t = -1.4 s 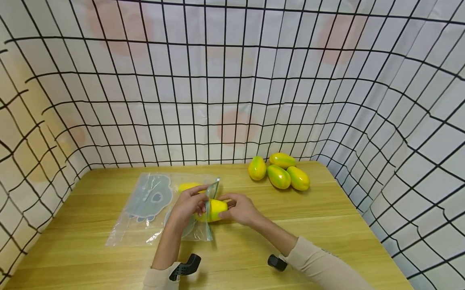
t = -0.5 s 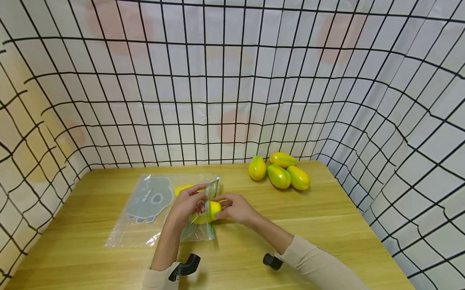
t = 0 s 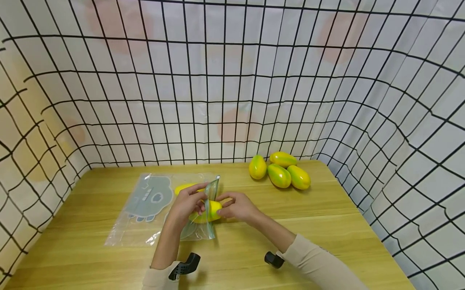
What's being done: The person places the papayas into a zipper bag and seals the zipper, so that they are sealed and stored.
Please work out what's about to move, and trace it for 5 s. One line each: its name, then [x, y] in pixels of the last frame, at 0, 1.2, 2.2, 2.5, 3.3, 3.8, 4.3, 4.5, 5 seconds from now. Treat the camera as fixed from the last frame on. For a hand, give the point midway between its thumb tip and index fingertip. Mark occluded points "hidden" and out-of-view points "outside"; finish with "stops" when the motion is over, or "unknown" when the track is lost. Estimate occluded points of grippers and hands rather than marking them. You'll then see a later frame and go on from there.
yellow-green papaya: [207, 211] [198, 215] stops
right hand: [220, 206] [211, 211] [232, 186] [245, 174] [260, 162] [260, 159] [257, 163] stops

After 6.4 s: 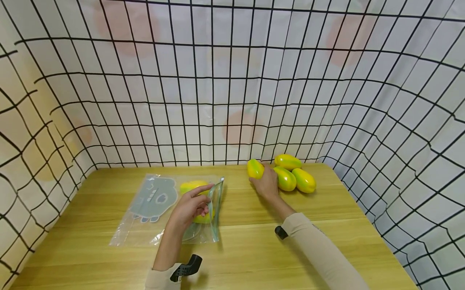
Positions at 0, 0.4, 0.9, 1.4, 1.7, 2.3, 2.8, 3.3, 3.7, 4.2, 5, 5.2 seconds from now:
yellow-green papaya: [255, 169] [255, 170] [252, 171] [244, 176] [242, 185] [231, 197] [225, 200] [223, 199] [222, 197] [220, 197] stops
right hand: [259, 170] [260, 171] [257, 171] [249, 177] [247, 184] [236, 196] [229, 198] [227, 197] stops

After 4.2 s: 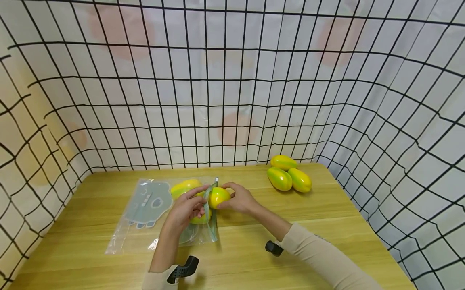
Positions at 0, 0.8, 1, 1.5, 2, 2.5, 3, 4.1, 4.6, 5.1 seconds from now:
yellow-green papaya: [217, 197] [214, 196] [214, 196] [211, 195] [209, 193] [205, 192] [203, 190] [198, 188] stops
right hand: [223, 196] [222, 197] [221, 196] [219, 195] [220, 195] [218, 194] [218, 193] [215, 191] [215, 191] [227, 183]

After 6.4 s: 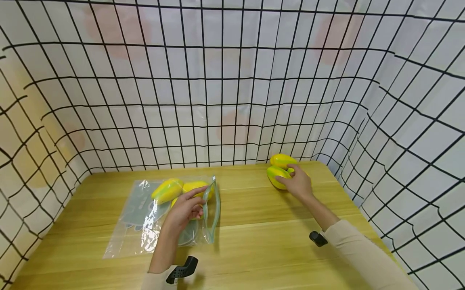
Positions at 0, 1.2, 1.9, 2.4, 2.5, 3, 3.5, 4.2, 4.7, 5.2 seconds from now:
yellow-green papaya: [278, 177] [277, 176] [275, 177] [274, 176] [274, 177] [260, 182] [243, 193] [226, 206] [222, 208] [221, 209]
right hand: [285, 170] [282, 173] [280, 176] [279, 177] [279, 177] [266, 181] [249, 191] [232, 204] [228, 207] [227, 206]

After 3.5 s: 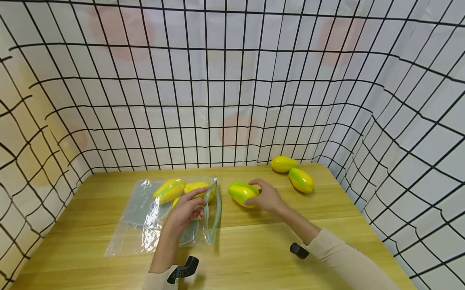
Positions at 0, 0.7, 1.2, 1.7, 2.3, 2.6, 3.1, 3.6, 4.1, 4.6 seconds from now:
yellow-green papaya: [244, 194] [228, 207] [224, 209] [223, 209] [218, 210] [217, 211] [215, 212] [211, 213] [208, 213] [204, 214]
right hand: [250, 192] [233, 205] [229, 207] [229, 207] [226, 208] [225, 208] [225, 209] [221, 210] [221, 211] [217, 212]

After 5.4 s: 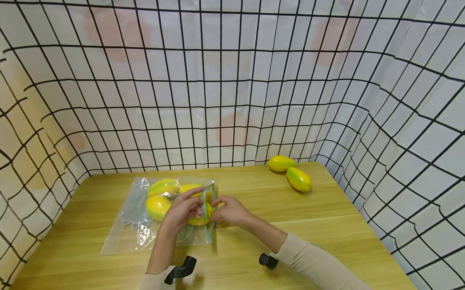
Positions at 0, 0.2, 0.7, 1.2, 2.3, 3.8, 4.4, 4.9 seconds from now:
right hand: [214, 212] [215, 211] [213, 211] [211, 210] [245, 189] [304, 175] [302, 178] [303, 179]

